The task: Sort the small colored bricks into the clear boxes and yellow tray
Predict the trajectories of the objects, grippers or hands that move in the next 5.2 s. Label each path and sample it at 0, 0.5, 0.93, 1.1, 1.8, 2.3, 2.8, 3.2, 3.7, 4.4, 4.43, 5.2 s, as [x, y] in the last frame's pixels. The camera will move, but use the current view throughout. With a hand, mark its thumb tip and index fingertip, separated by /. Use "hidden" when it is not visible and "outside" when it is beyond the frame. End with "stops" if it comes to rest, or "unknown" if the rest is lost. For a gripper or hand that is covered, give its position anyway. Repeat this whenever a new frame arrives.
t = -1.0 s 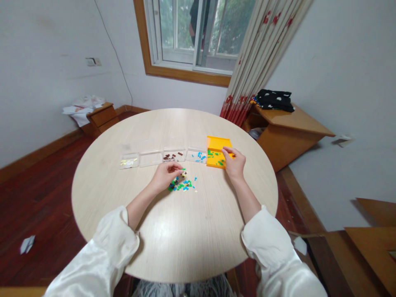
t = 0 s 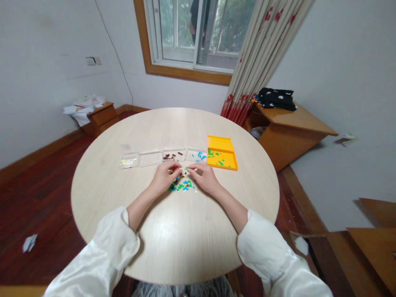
small green brick: [186, 169] [214, 154] [230, 147] hidden hidden hidden hidden hidden hidden hidden hidden hidden
small green brick: hidden hidden hidden hidden hidden hidden hidden hidden [188, 180] [193, 171] stops
left hand: [181, 169]/[182, 171] [177, 172]/[179, 171] [174, 172]/[174, 171] [173, 171]/[174, 170] [172, 170]/[173, 168] [173, 164]/[174, 165] [170, 161]/[173, 162] [170, 160]/[174, 162] [173, 162]/[173, 167] stops
right hand: [188, 170]/[185, 172] [217, 152]/[216, 161] [229, 148]/[229, 147] [229, 148]/[231, 144] [189, 181]/[186, 180] [192, 176]/[191, 179] [190, 179]/[185, 181] [190, 180]/[185, 181] [190, 184]/[187, 184] [193, 174]/[193, 173] [193, 173]/[193, 172] [192, 173]/[193, 168]

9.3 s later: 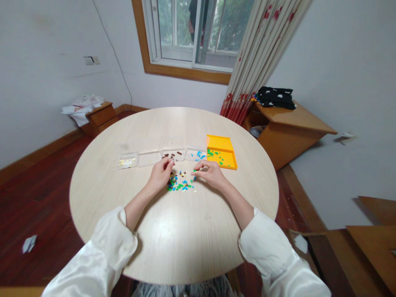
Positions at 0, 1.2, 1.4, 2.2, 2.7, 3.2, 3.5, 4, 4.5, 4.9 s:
small green brick: hidden hidden hidden [190, 180] [192, 173] [195, 167] [195, 166] [202, 160] [209, 152] hidden
left hand: [172, 162]/[173, 167] [172, 162]/[173, 167] [172, 162]/[173, 167] [174, 162]/[171, 170] [174, 163]/[172, 171] [174, 163]/[172, 171] [174, 163]/[172, 171] [174, 163]/[172, 171] [175, 164]/[172, 172] [183, 185]/[183, 184]
right hand: [190, 173]/[196, 173] [224, 147]/[225, 142] [227, 148]/[227, 141] [191, 183]/[189, 181] [192, 175]/[190, 173] [195, 167]/[191, 165] [196, 166]/[191, 166] [199, 163]/[199, 168] [211, 151]/[210, 161] [223, 146]/[221, 150]

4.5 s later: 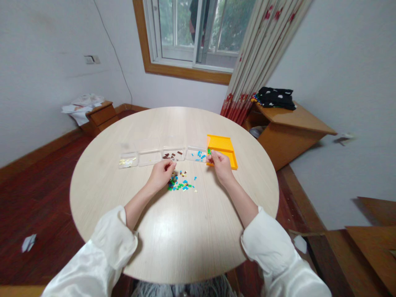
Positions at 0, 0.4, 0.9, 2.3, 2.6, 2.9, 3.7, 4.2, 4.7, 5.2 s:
small green brick: hidden hidden [181, 183] [171, 159] [170, 158] [168, 157] [165, 155] stops
left hand: [175, 164]/[173, 171] [183, 184]/[183, 184] [180, 183]/[180, 186] [171, 160]/[166, 161] [170, 160]/[165, 161] [168, 158]/[165, 157] [166, 152]/[166, 156] [164, 151]/[164, 157] [163, 150]/[163, 157] [162, 149]/[161, 157]
right hand: [211, 151]/[210, 161] [223, 146]/[221, 150] [234, 145]/[229, 145] [226, 147]/[221, 148] [225, 147]/[221, 148] [224, 148]/[220, 149] [221, 149]/[216, 150] [219, 150]/[214, 151] stops

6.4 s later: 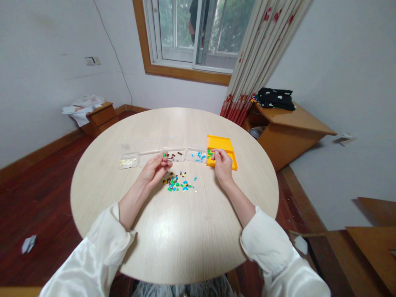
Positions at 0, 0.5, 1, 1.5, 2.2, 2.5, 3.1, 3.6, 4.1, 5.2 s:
small green brick: [165, 154] [165, 155] [165, 156] [167, 158] hidden hidden [196, 160] [222, 149] hidden hidden
left hand: [166, 156]/[164, 156] [167, 156]/[163, 154] [166, 157]/[162, 156] [167, 158]/[164, 155] [184, 171]/[179, 168] [185, 171]/[179, 169] [179, 164]/[176, 165] [176, 161]/[172, 164] [175, 161]/[170, 164] [168, 159]/[162, 162]
right hand: [215, 151]/[212, 154] [216, 151]/[212, 154] [216, 151]/[213, 155] [216, 151]/[212, 154] [182, 174]/[177, 168] [183, 174]/[180, 172] [195, 163]/[195, 162] [222, 152]/[219, 149] [223, 152]/[220, 147] [179, 186]/[175, 185]

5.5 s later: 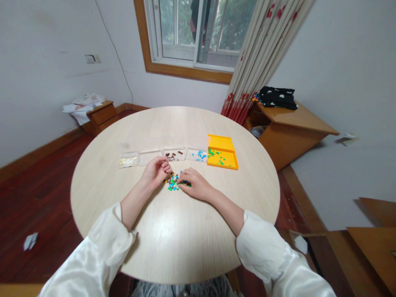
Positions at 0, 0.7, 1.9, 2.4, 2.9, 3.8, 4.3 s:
small green brick: [177, 183] [179, 182] [183, 171] stops
left hand: [168, 158]/[162, 162] [171, 161]/[165, 165] [186, 174]/[183, 173] stops
right hand: [179, 185]/[177, 186] [181, 183]/[178, 185] [185, 172]/[182, 173] [188, 170]/[186, 168] [186, 169]/[188, 164] [187, 170]/[186, 163] [187, 170]/[185, 165]

